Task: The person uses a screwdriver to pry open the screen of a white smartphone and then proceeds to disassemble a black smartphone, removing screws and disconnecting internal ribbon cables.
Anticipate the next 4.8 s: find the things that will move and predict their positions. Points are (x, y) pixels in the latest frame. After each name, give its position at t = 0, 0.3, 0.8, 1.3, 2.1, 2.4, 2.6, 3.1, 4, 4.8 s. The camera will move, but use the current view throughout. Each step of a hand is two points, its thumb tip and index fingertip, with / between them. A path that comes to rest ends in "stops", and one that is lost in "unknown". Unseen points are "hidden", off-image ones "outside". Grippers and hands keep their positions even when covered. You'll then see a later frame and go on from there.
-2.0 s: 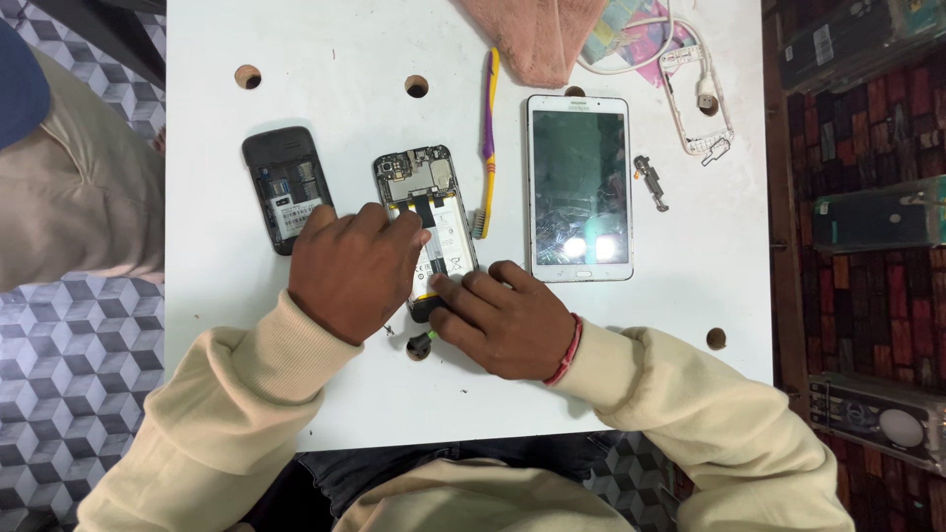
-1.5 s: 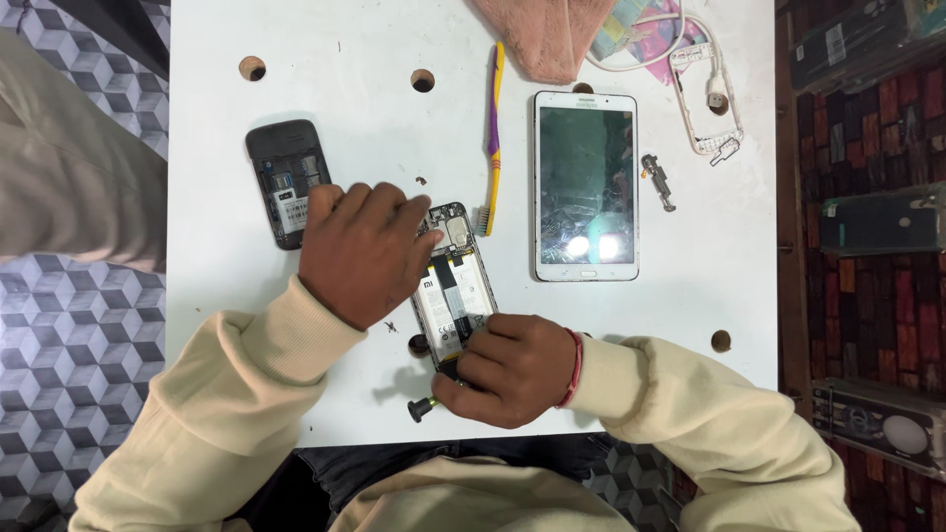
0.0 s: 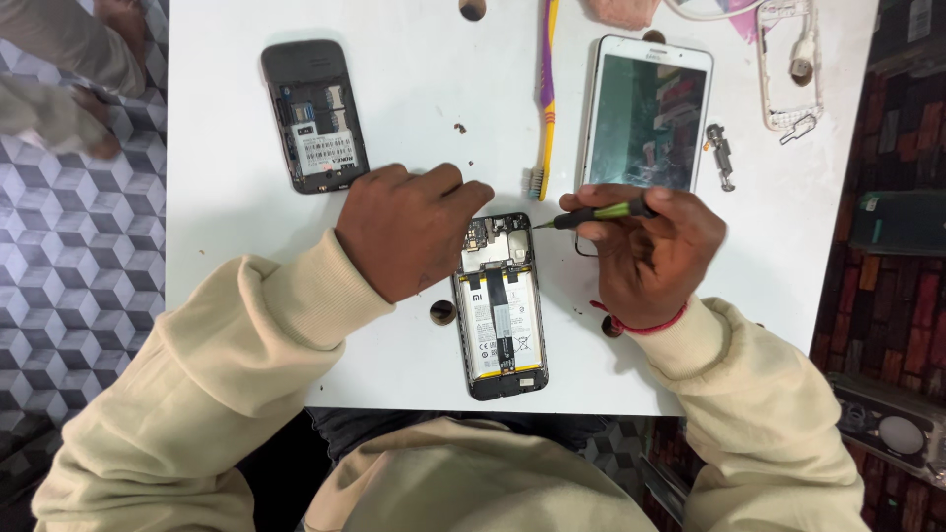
green and black screwdriver: (594, 213) (580, 213) (610, 209) (594, 217) (572, 201) (556, 208) (573, 200) (574, 219) stops
left hand: (453, 220)/(480, 196) (457, 215)/(482, 197) (445, 245)/(476, 207) (460, 251)/(478, 212) (492, 290)/(493, 208) (495, 288)/(495, 206) (495, 289)/(495, 206) (480, 305)/(503, 218) (492, 296)/(498, 208) outside
right hand: (593, 219)/(649, 196) (556, 235)/(616, 177) (570, 234)/(663, 181) (557, 245)/(638, 189) (555, 226)/(618, 151) (543, 234)/(585, 147) (555, 226)/(615, 146) (551, 244)/(616, 182) (552, 229)/(622, 167) (553, 242)/(621, 179)

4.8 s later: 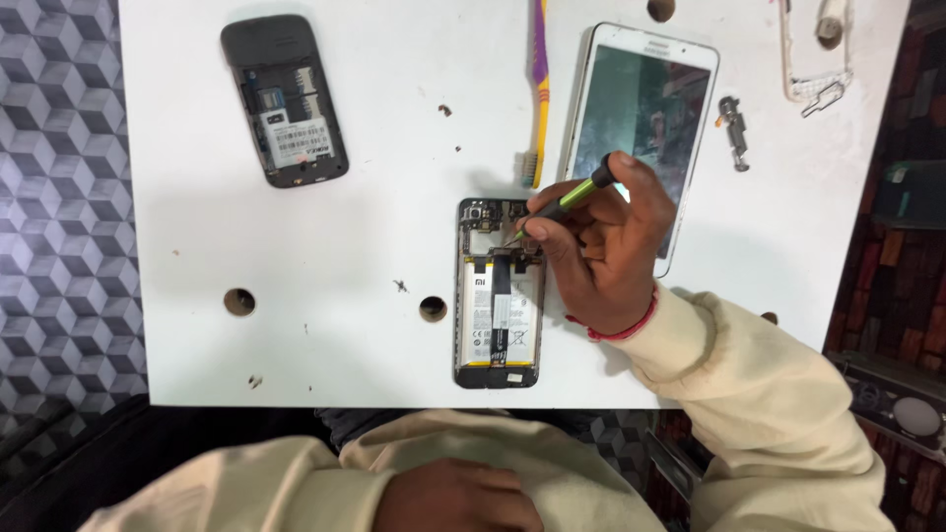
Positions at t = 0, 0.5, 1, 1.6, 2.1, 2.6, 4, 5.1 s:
opened black smartphone: (500, 293) (500, 293) (500, 293) (500, 293) (500, 293) (500, 293) (490, 270) (490, 271)
green and black screwdriver: (563, 202) (565, 197) (562, 199) (553, 196) (551, 194) (544, 183) (597, 155) (569, 174)
left hand: outside outside outside outside/(485, 525) (537, 481)/(539, 467) (461, 369)/(440, 312) (498, 315)/(507, 209) (497, 313)/(492, 218)
right hand: (540, 231)/(610, 162) (541, 223)/(612, 151) (540, 228)/(613, 157) (532, 212)/(602, 148) (531, 214)/(601, 155) (529, 208)/(588, 123) (576, 175)/(663, 94) (548, 198)/(623, 104)

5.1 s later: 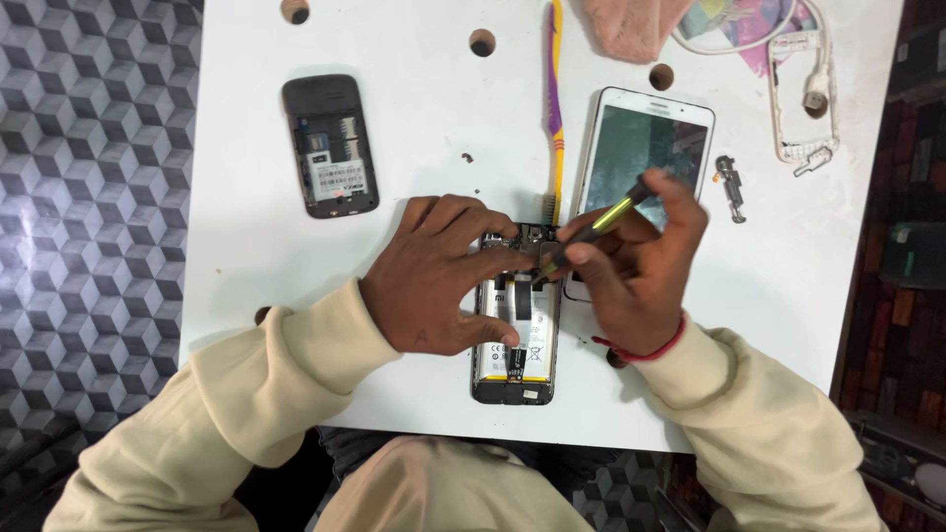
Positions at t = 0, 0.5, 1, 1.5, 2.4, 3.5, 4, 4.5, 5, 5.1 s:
green and black screwdriver: (594, 231) (610, 217) (617, 206) (639, 195) (632, 198) (609, 212) (612, 210) (602, 215) (607, 229) (604, 230)
left hand: (522, 353)/(521, 264) (500, 310)/(512, 220) (510, 313)/(529, 228) (499, 295)/(506, 200) (513, 299)/(527, 234) (500, 275)/(519, 247) (500, 278)/(515, 243) (502, 279)/(517, 243) stops
right hand: (574, 250)/(646, 174) (586, 232)/(669, 181) (589, 229)/(678, 185) (618, 214)/(705, 158) (606, 215)/(699, 162) (586, 231)/(671, 184) (589, 232)/(672, 193) (580, 237)/(658, 198) (586, 242)/(669, 218) (584, 242)/(670, 214)

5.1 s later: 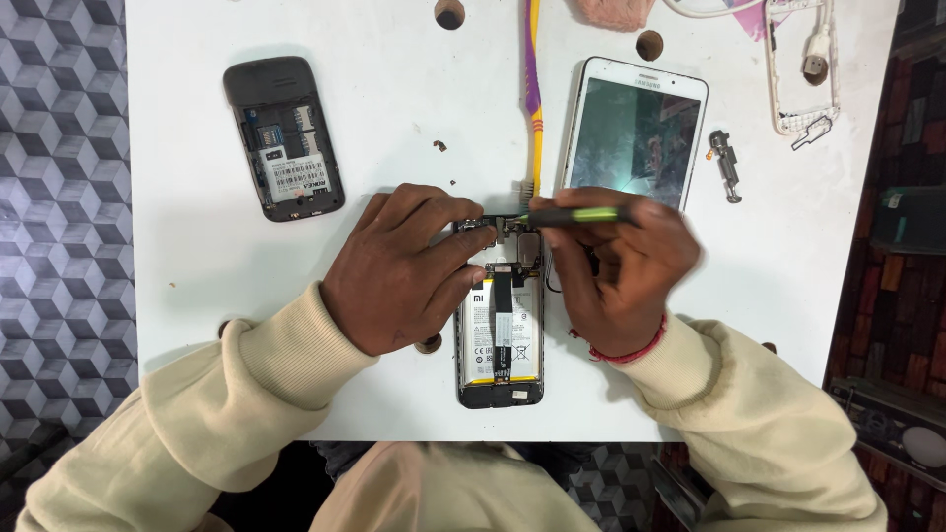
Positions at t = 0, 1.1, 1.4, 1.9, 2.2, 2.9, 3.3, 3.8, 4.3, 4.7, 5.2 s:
green and black screwdriver: (576, 217) (554, 243) (568, 230) (574, 224) (590, 219) (585, 226) (592, 243) (578, 240) (579, 218) (580, 220) (596, 204)
left hand: (478, 277)/(488, 235) (450, 257)/(470, 243) (455, 268)/(475, 242) (491, 332)/(492, 262) (502, 364)/(481, 300) (473, 339)/(448, 319) (489, 358)/(512, 278) (477, 379)/(520, 290) (477, 382)/(520, 269) (488, 387)/(507, 274) (476, 361)/(465, 312)
right hand: (557, 230)/(645, 199) (541, 256)/(558, 232) (554, 247)/(619, 219) (569, 242)/(639, 170) (577, 235)/(650, 183) (574, 242)/(629, 179) (583, 253)/(646, 209) (563, 256)/(611, 197) (575, 228)/(625, 154) (577, 238)/(632, 149) (587, 226)/(664, 143)

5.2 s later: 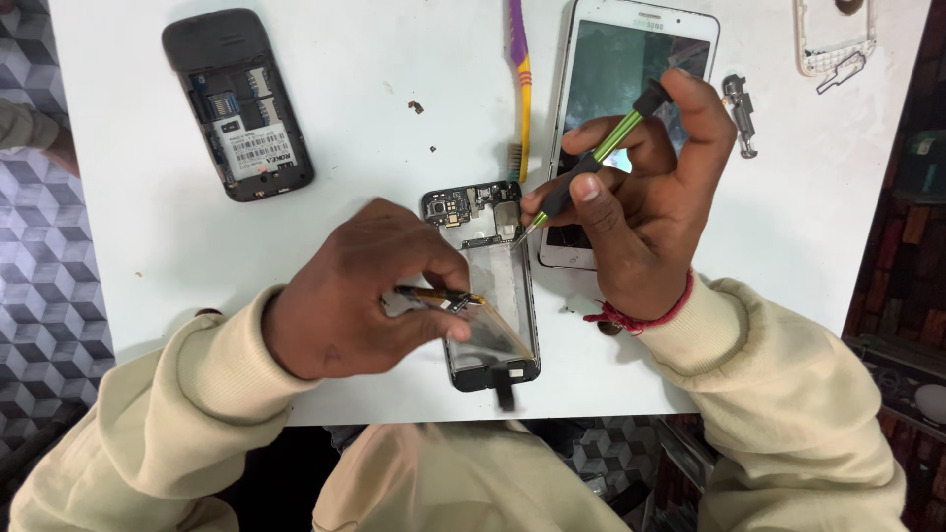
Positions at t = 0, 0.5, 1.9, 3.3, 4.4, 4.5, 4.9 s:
green and black screwdriver: (591, 161) (586, 175) (581, 202) (623, 160) (692, 145) (758, 118) (767, 65)
white phone battery with yellow edges: (470, 319) (368, 230) hidden hidden hidden (358, 236) (358, 236)
left hand: (463, 340)/(448, 288) (348, 173)/(349, 152) (470, 276)/(473, 185) (462, 257)/(478, 192) (458, 245)/(465, 208) (440, 218)/(440, 199) (300, 143)/(293, 122)
right hand: (581, 186)/(669, 84) (568, 201)/(658, 105) (566, 223)/(652, 160) (601, 177)/(711, 115) (664, 160)/(815, 108) (720, 132)/(864, 82) (760, 74)/(764, 51)

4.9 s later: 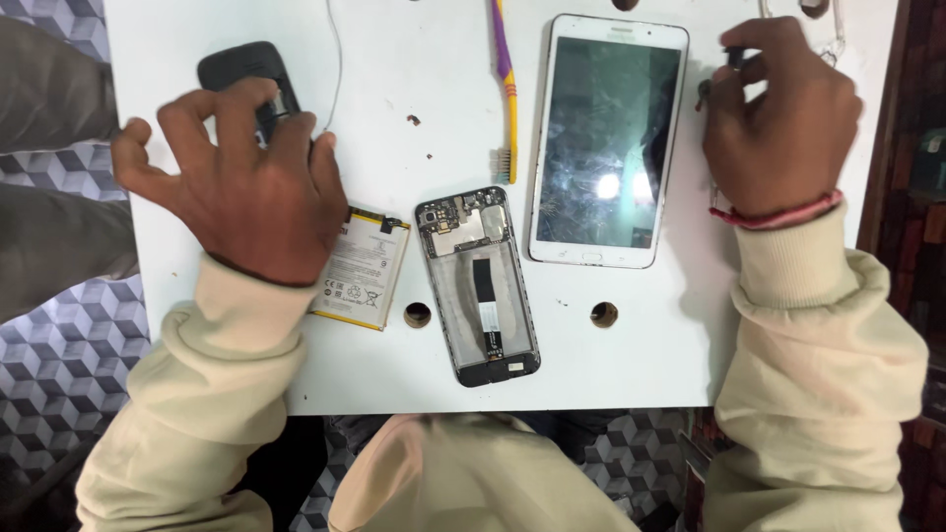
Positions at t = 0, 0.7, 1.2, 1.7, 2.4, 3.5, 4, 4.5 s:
green and black screwdriver: (735, 62) (704, 124) stops
thin antenna wire: (338, 62) (445, 175) (519, 254) (518, 246) (516, 249) (521, 243) (521, 253) (516, 255)
left hand: (306, 161)/(298, 143) (418, 208)/(422, 196) (492, 231)/(492, 225) (492, 233)/(487, 227) (488, 236)/(502, 225) (491, 241)/(501, 235) (481, 246)/(508, 237) (478, 250)/(502, 240)
right hand: (734, 71)/(733, 49) (650, 125)/(664, 93) (541, 284)/(528, 267) (540, 297)/(533, 273) (550, 292)/(532, 269) (558, 287)/(542, 268) (551, 293)/(536, 273) (547, 296)/(532, 276)

